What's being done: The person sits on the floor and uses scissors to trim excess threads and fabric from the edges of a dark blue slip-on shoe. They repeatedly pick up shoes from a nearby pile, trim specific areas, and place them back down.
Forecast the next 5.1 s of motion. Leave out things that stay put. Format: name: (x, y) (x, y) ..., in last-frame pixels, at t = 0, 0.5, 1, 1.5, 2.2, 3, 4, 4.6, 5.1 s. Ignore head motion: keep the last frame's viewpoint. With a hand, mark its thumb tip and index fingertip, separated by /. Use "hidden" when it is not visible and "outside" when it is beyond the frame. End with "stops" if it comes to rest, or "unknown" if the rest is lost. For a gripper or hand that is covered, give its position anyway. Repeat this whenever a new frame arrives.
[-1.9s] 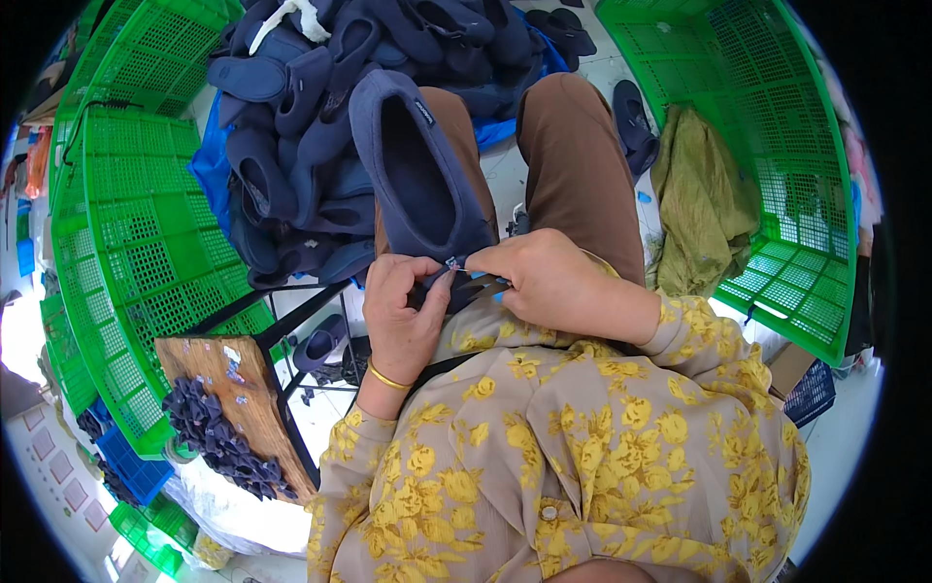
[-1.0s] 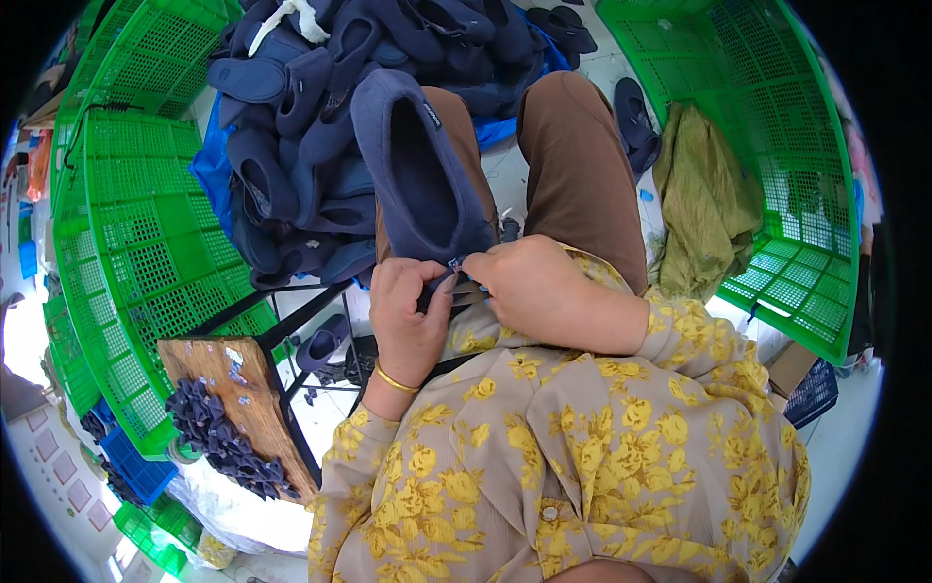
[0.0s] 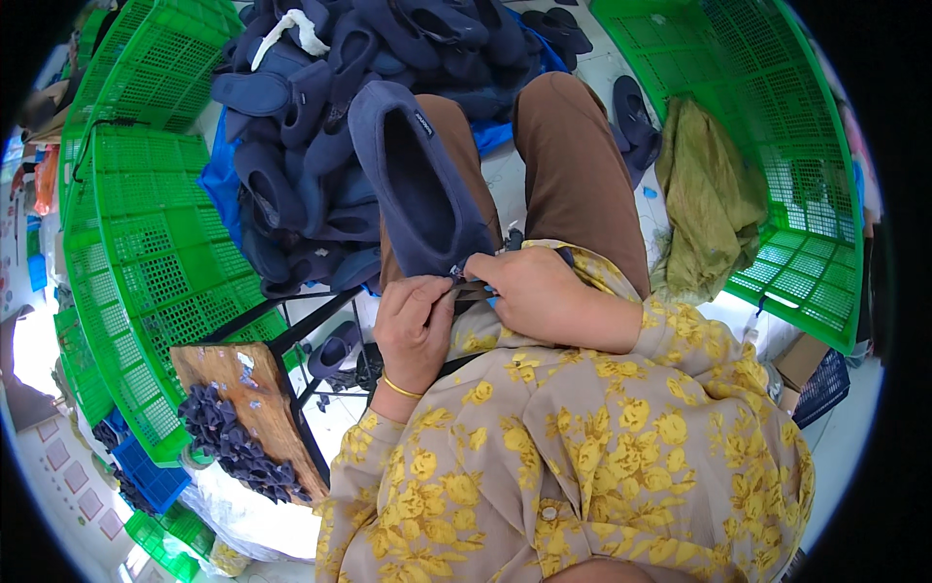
navy slip-on shoe with bow: (418, 189) (412, 186) (412, 184) (414, 185) (427, 187) (511, 206) (511, 206) (511, 206) (521, 198)
small thread scissors: (473, 290) (474, 274) (460, 271) (455, 281) (493, 190) (608, 209) (670, 213) (706, 238) (702, 258)
left hand: (445, 295)/(445, 284) (448, 295)/(443, 282) (448, 291)/(448, 277) (449, 297)/(446, 288) (414, 250)/(423, 233) (439, 158)/(439, 161) (430, 175)/(407, 186) (438, 152)/(416, 174) (498, 149)/(492, 161)
right hand: (495, 295)/(482, 278) (482, 277)/(468, 263) (465, 277)/(443, 257) (469, 273)/(461, 268) (455, 217)/(441, 215) (581, 213)/(572, 211) (648, 213)/(641, 210) (689, 232)/(687, 224) (696, 251)/(693, 249)

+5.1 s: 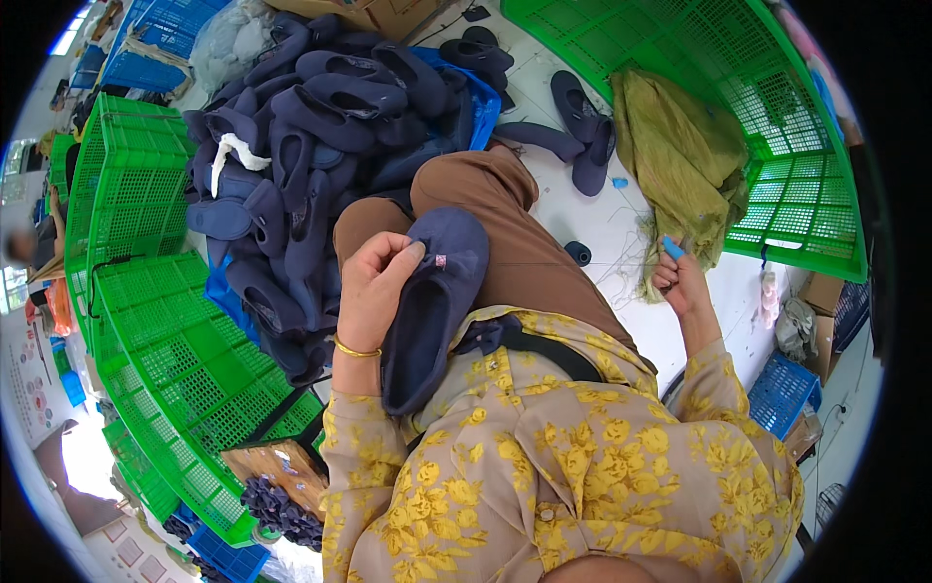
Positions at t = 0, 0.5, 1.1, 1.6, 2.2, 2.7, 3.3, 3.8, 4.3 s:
navy slip-on shoe with bow: (433, 306) (434, 305) (440, 303) (454, 295) (467, 267) (460, 291) (454, 297) stops
small thread scissors: (680, 245) (707, 236) (537, 202) (564, 221) (594, 247) (500, 268) (475, 273) stops
left hand: (417, 247)/(418, 257) (414, 241)/(419, 247) (421, 235)/(420, 250) (421, 241)/(419, 257) (464, 268)/(447, 254) (429, 265)/(428, 259) stops
right hand: (671, 240)/(668, 239) (696, 236)/(696, 236) (491, 214)/(518, 238) (525, 235)/(561, 250) (566, 247)/(574, 265) (489, 278)/(488, 276) (475, 281)/(471, 282) (475, 280)/(463, 275) (478, 282)/(458, 270)

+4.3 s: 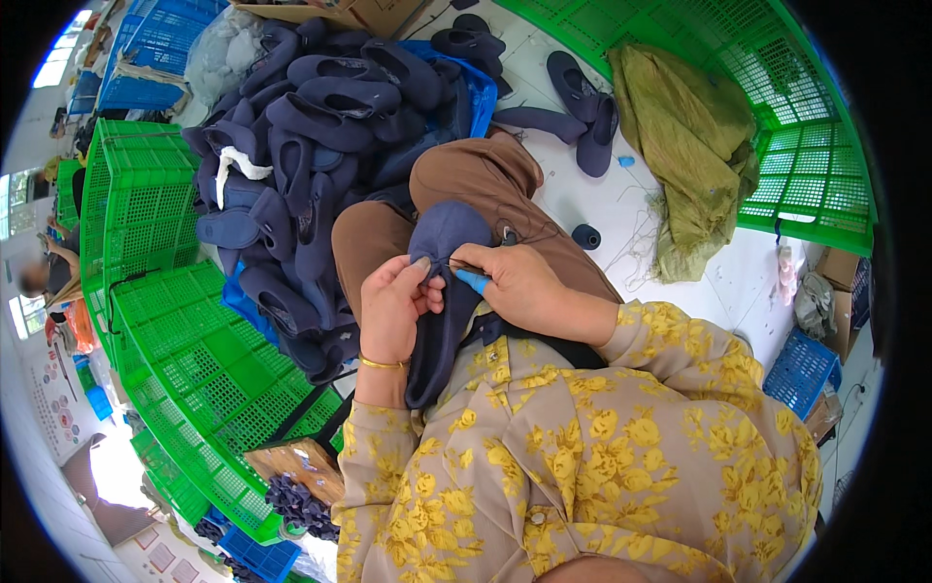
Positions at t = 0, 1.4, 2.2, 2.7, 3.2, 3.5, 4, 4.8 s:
navy slip-on shoe with bow: (447, 299) (445, 314) (458, 281) (463, 280) (462, 285) (449, 299) (450, 294) (458, 291)
small thread scissors: (469, 267) (431, 279) (807, 99) (684, 160) (532, 237) (465, 271) (545, 160) (713, 182)
left hand: (421, 262)/(430, 261) (439, 270)/(443, 265) (434, 255)/(438, 265) (441, 252)/(432, 259) (454, 280)/(446, 280) (438, 294)/(436, 287) (415, 280)/(418, 277) (451, 258)/(424, 275)
right hand: (476, 276)/(455, 265) (455, 265)/(441, 256) unknown

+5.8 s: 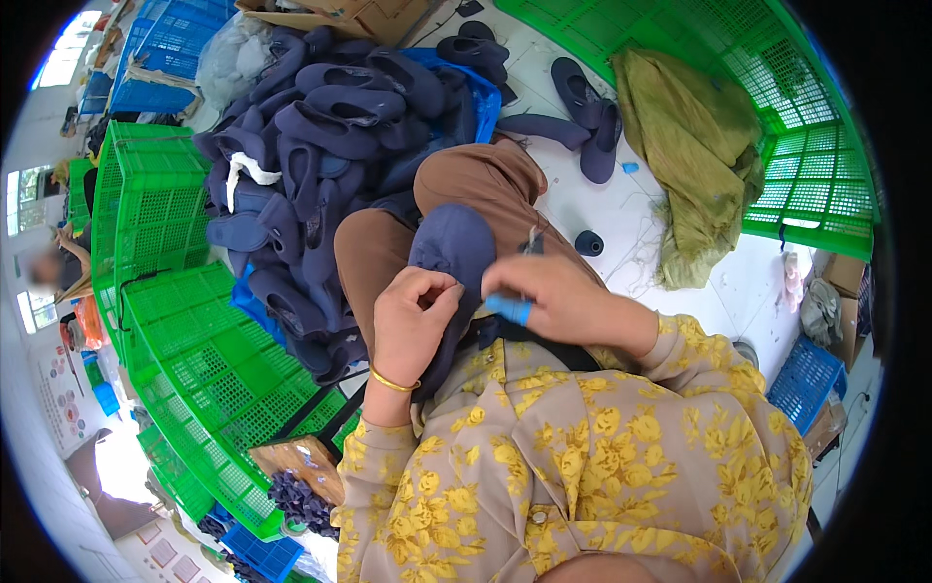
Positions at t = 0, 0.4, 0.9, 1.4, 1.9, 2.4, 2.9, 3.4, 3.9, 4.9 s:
navy slip-on shoe with bow: (454, 284) (440, 304) (446, 304) (452, 288) (452, 302) (450, 300) (446, 300) (446, 298) (450, 295) (453, 295)
small thread scissors: (505, 296) (464, 278) (474, 269) (483, 271) (458, 262) (510, 157) (623, 159) (692, 185) (700, 195) (718, 194)
left hand: (457, 288)/(452, 290) (432, 286)/(433, 283) (443, 284)/(442, 285) (454, 291)/(453, 286) (437, 282)/(437, 279) (428, 274)/(431, 277) (428, 262)/(431, 263) (419, 261)/(425, 259) (427, 273)/(428, 276) (435, 262)/(430, 271)
right hand: (506, 306)/(488, 292) (487, 275)/(456, 277) (485, 282)/(475, 273) (500, 270)/(472, 269) (458, 271)/(450, 261) (484, 163)/(481, 167) (619, 135)/(617, 136) (698, 164)/(697, 167) (708, 172)/(707, 175) (726, 174)/(725, 174)

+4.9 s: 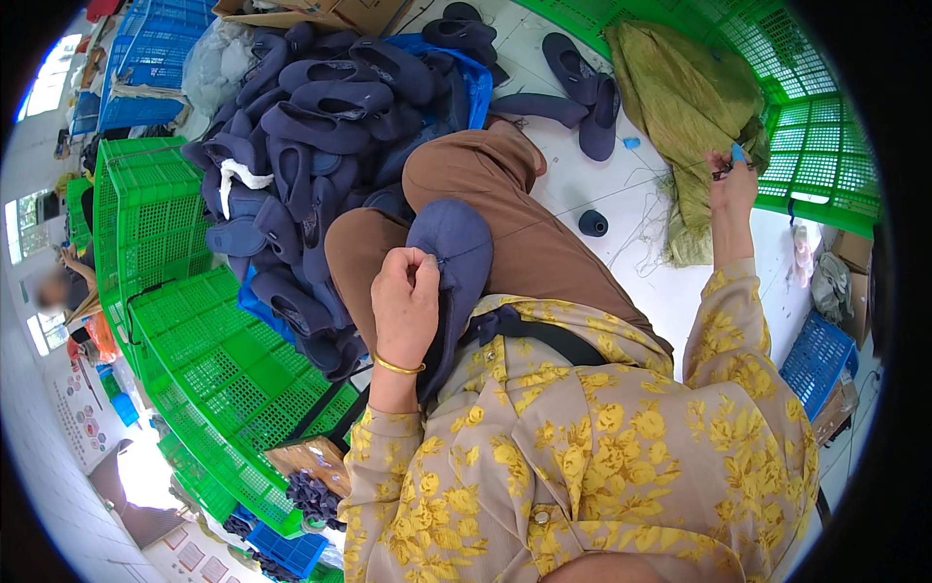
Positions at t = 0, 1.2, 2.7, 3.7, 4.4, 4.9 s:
navy slip-on shoe with bow: (451, 291) (454, 287) (439, 297) (184, 485) hidden hidden
small thread scissors: (725, 169) hidden hidden (514, 219) (526, 230) (521, 230)
left hand: (431, 259)/(426, 268) (429, 253)/(425, 254) (406, 286)/(396, 280) (211, 493)/(214, 479) (400, 277)/(408, 275) (331, 246)/(339, 245)
right hand: (732, 148)/(732, 148) (593, 183)/(570, 166) (488, 299)/(467, 292) (493, 220)/(496, 220) (514, 224)/(504, 215) (506, 222)/(501, 216)

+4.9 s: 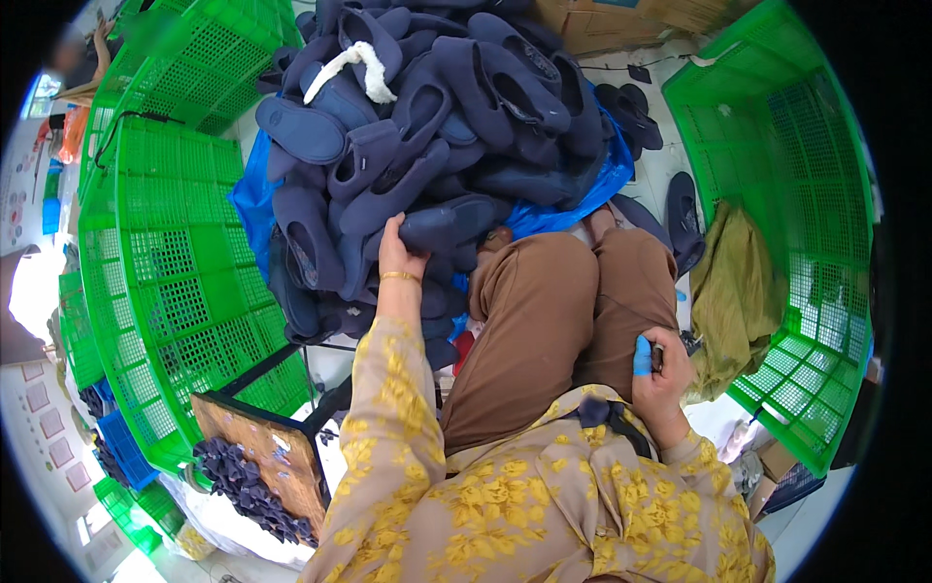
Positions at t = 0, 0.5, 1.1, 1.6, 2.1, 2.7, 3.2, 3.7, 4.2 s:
small thread scissors: (657, 357) (686, 342) (618, 432) (643, 459) (605, 501) (661, 498) (646, 514) (627, 552) (614, 562)
plain navy slip-on shoe: (453, 223) (605, 374) (607, 438) stops
navy fabric bow: hidden hidden (589, 429) (594, 465) (592, 475) (597, 510) (584, 524) (560, 562) (551, 561)
left hand: (406, 215)/(410, 218) (532, 394)/(531, 378) (570, 436)/(573, 430) (568, 465)/(576, 459) (585, 474)/(592, 451) (582, 516)/(597, 480) (565, 529)/(577, 513) (542, 551)/(552, 561) (536, 559)/(540, 569)
right hand: (645, 341)/(649, 336) (670, 332)/(676, 327) (612, 441)/(617, 423) (610, 480)/(620, 449) (619, 476)/(620, 484) (618, 515)/(621, 499) (606, 532)/(612, 513) (617, 544)/(601, 561) (619, 552)/(594, 570)

